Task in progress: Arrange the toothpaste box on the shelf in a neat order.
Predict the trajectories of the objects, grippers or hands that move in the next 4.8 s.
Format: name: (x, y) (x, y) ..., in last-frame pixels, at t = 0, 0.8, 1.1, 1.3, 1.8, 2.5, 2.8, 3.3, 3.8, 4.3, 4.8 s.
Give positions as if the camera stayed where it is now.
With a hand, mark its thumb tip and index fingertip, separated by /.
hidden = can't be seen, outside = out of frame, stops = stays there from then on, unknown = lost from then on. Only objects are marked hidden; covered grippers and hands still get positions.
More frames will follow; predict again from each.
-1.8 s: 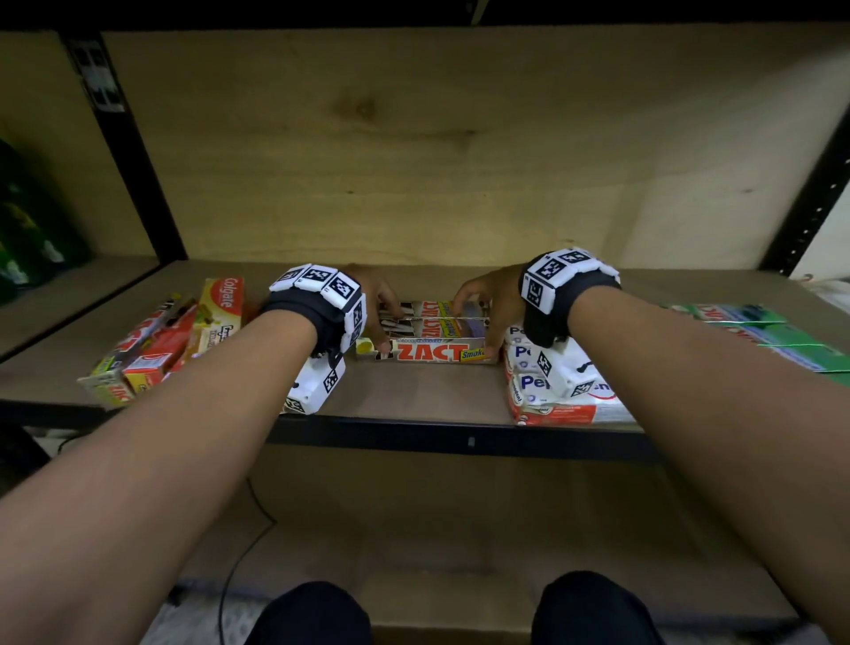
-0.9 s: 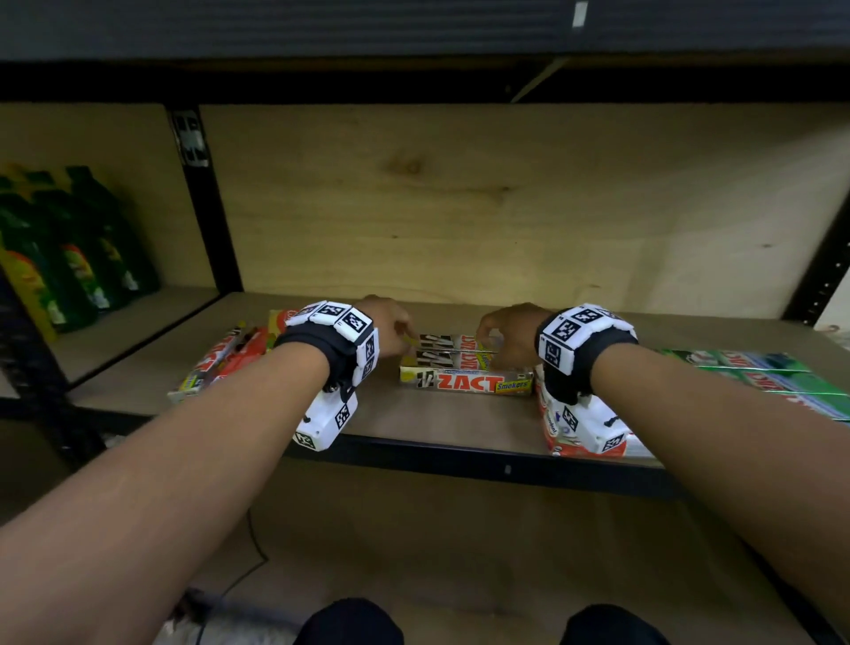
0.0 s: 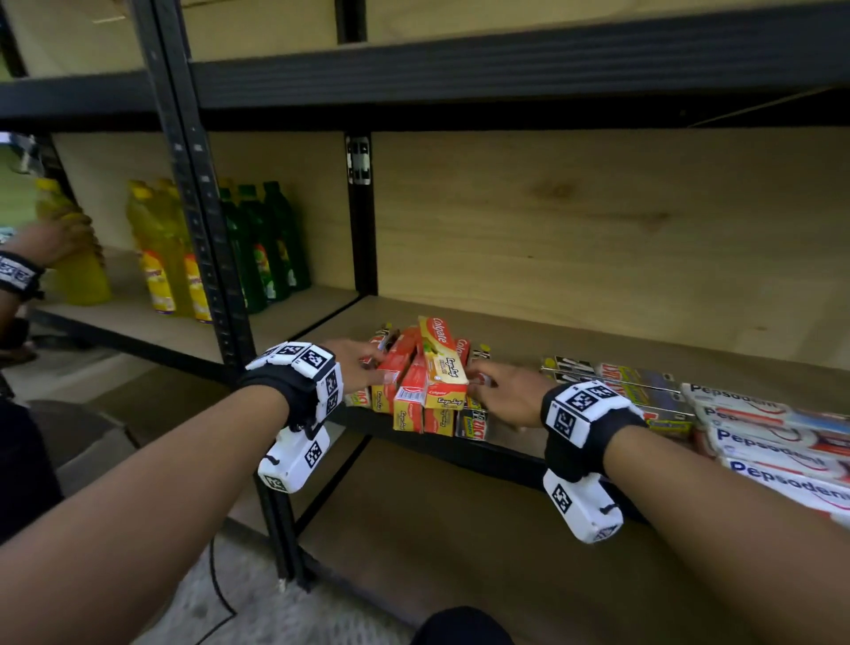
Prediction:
black and silver Zact toothpaste box: (375, 354) (374, 321) (404, 286) (440, 284) (498, 293) (569, 287) (599, 295) (608, 387) (602, 423) stops
black and silver Zact toothpaste box: (474, 406) (520, 406) (541, 403) (570, 406) (607, 437) (727, 461) stops
left hand: (398, 373)/(390, 358) (365, 331)/(368, 304) (399, 295)/(389, 276) (436, 295)/(424, 273) (497, 305)/(486, 280) (547, 316)/(547, 280) (576, 331)/(569, 284) (564, 357)/(558, 303) (565, 440)/(560, 396) (562, 456)/(574, 414) (558, 450)/(571, 407)
right hand: (464, 380)/(457, 372) (523, 421)/(531, 397) (567, 424)/(563, 392) (605, 416)/(592, 383) (639, 455)/(629, 421) (593, 322)/(591, 329) (592, 329)/(583, 317) (656, 444)/(614, 396) (667, 481)/(645, 411) (676, 487)/(641, 417) (672, 487)/(643, 424)

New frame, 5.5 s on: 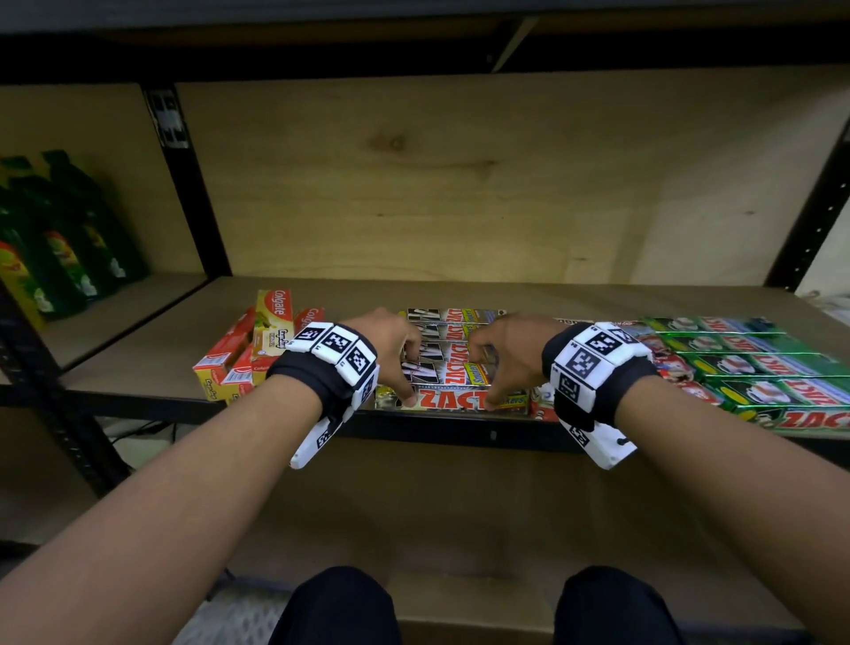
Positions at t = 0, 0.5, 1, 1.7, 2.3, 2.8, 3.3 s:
black and silver Zact toothpaste box: (448, 359) (462, 347) stops
black and silver Zact toothpaste box: (449, 391) (459, 383) (458, 385) (461, 391) (461, 395) stops
left hand: (418, 403)/(409, 363) (417, 403)/(410, 363) (412, 402)/(411, 356) (422, 411)/(445, 341) (422, 411)/(444, 338) (362, 330)/(369, 316) (218, 338)/(213, 324)
right hand: (484, 407)/(478, 364) (500, 317)/(474, 314) (486, 337)/(475, 320) (483, 338)/(474, 321) (499, 328)/(481, 323) (457, 294)/(449, 300) (268, 311)/(297, 307)

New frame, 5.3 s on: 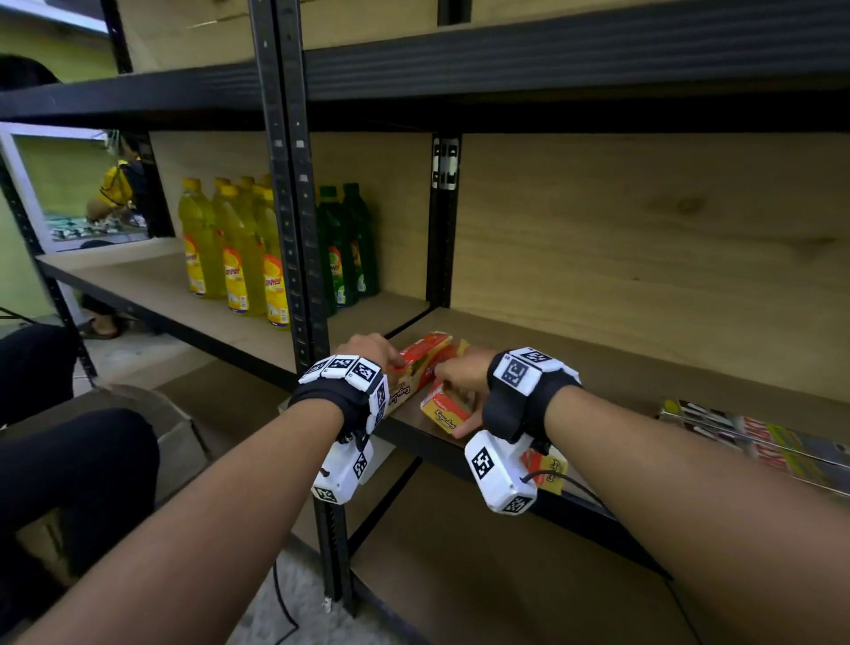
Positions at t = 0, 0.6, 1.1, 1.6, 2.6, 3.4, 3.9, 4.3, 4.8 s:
red and yellow Colgate toothpaste box: (551, 468) (551, 468) (547, 437) (567, 437) (583, 408) (573, 394) (569, 392) (573, 385) (573, 385)
red and yellow Colgate toothpaste box: (518, 433) (518, 433) (518, 433) (518, 425) (496, 423) (485, 433) (484, 431) (520, 393) (599, 353)
red and yellow Colgate toothpaste box: (449, 399) hidden hidden (514, 371) stops
red and yellow Colgate toothpaste box: (417, 364) (412, 358) (470, 355) (419, 366) stops
left hand: (405, 373)/(402, 363) (411, 367)/(397, 379) (497, 391)/(474, 381) (539, 417)/(489, 418) (505, 418)/(467, 414) (489, 432)/(456, 433) (490, 427)/(460, 427) (506, 396)/(498, 394) (561, 377)/(550, 322)

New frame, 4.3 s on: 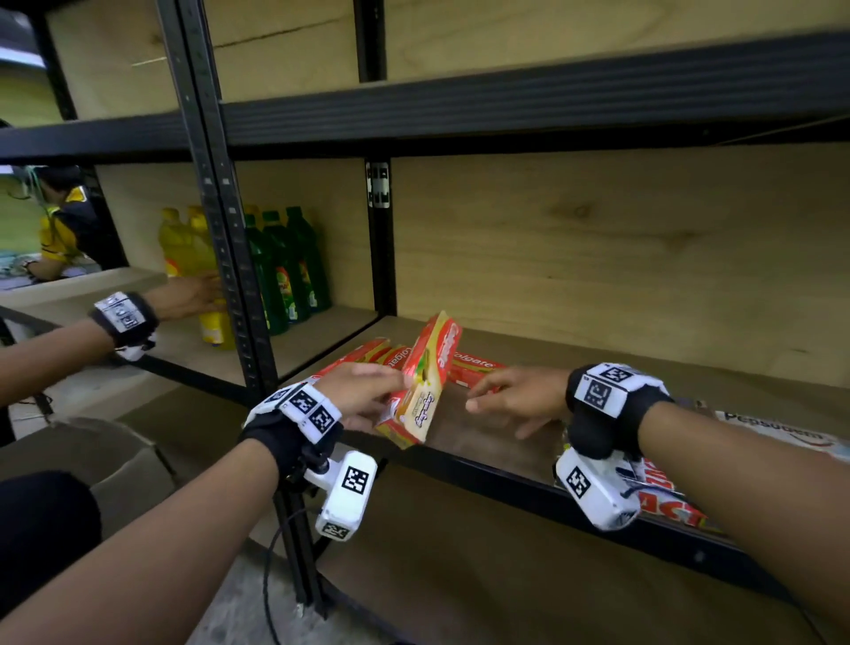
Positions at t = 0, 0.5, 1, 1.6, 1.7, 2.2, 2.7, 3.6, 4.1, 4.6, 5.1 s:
red and yellow Colgate toothpaste box: (475, 371) (475, 371) (475, 371) (475, 371) (475, 371) (487, 374) (497, 378) (500, 371) stops
red and yellow Colgate toothpaste box: (421, 379) (471, 340) (482, 375) (468, 411) (470, 411) (475, 409) (475, 410) (498, 397) (498, 394) (468, 391) (486, 389)
red and yellow Colgate toothpaste box: (394, 359) (394, 359) (394, 359) (394, 359) (394, 359) (394, 359) (394, 359) (394, 359) (394, 359) (394, 359) (343, 375)
red and yellow Colgate toothpaste box: (356, 356) (356, 356) (356, 356) (356, 356) (356, 356) (356, 356) (356, 356) (356, 356) (356, 356) (344, 364) (333, 372)
left hand: (416, 384)/(414, 384) (452, 363)/(448, 319) (441, 386)/(423, 354) (422, 414)/(413, 384) (421, 411)/(412, 381) (419, 414)/(416, 375) (423, 399)/(418, 367) (461, 408)/(439, 378) (472, 398)/(459, 356) (385, 360)/(386, 355) (318, 383)/(322, 374)
right hand: (463, 405)/(467, 400) (481, 401)/(465, 382) (534, 414)/(531, 374) (513, 440)/(517, 415) (506, 423)/(505, 402) (527, 388)/(502, 372) (546, 385)/(511, 368) (552, 389)/(514, 371) (558, 386)/(523, 370) (451, 371)/(437, 359) (340, 421)/(329, 386)

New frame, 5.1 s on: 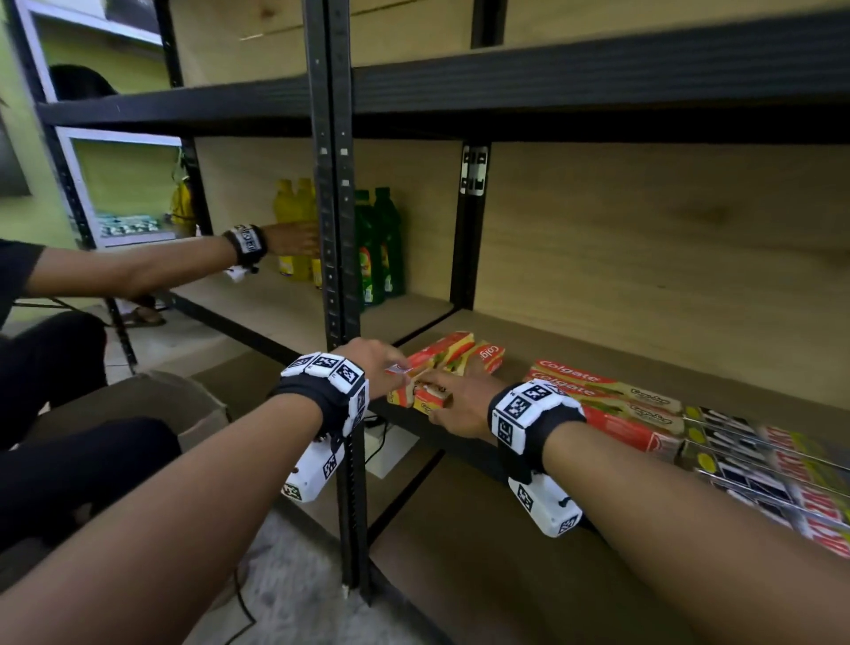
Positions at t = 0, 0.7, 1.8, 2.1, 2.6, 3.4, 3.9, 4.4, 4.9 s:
red and yellow Colgate toothpaste box: (604, 387) (604, 387) (604, 387) (604, 387) (604, 387) (604, 387) (596, 382) (587, 382) (610, 385)
red and yellow Colgate toothpaste box: (465, 372) (491, 402) (592, 417) stops
red and yellow Colgate toothpaste box: (430, 364) (435, 365) (548, 293) (593, 307) (576, 390) (568, 440) (579, 451) stops
left hand: (410, 374)/(411, 364) (421, 373)/(414, 356) (494, 326)/(500, 313) (535, 347)/(537, 330) (511, 341)/(483, 306) (509, 443)/(508, 399) (541, 452)/(546, 384) (565, 459)/(559, 395) (579, 468)/(561, 400)
right hand: (430, 417)/(418, 377) (509, 442)/(502, 425) (545, 379)/(544, 350) (551, 360)/(553, 353) (637, 411)/(599, 393) (632, 503)/(620, 424) (624, 413)/(629, 416) (627, 408)/(606, 381) (690, 398)/(653, 399)

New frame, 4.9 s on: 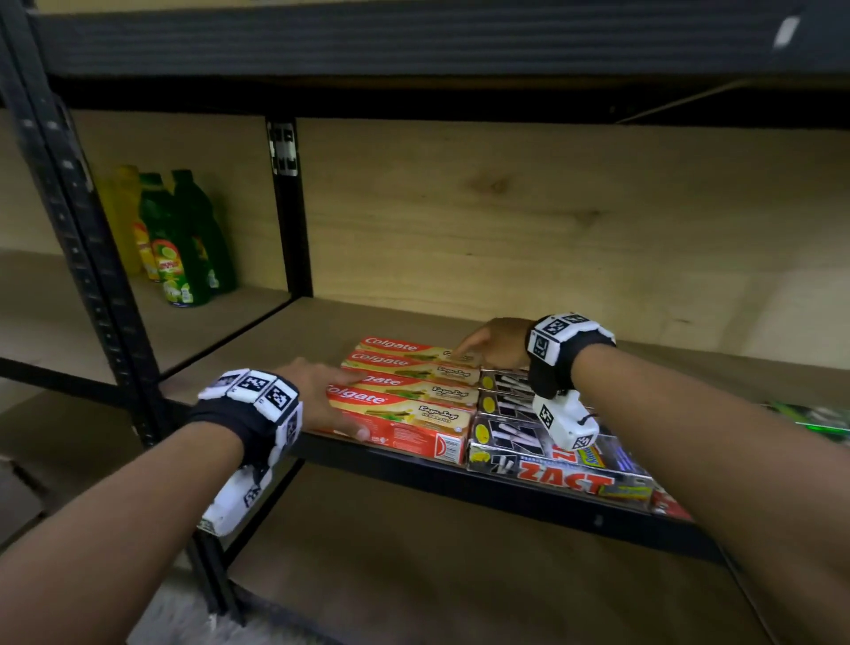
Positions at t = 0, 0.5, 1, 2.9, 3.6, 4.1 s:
red and yellow Colgate toothpaste box: (418, 351) (444, 349) (444, 349) (444, 349) (444, 349) hidden
red and yellow Colgate toothpaste box: (396, 422) (429, 435) (388, 419) (388, 419) (388, 419) hidden
left hand: (375, 436)/(370, 375) (457, 448)/(476, 404) (454, 448)/(471, 407) (606, 408)/(582, 414) outside outside
right hand: (480, 351)/(456, 357) (559, 381)/(530, 373) (665, 421)/(637, 417) (766, 386)/(709, 382) outside outside

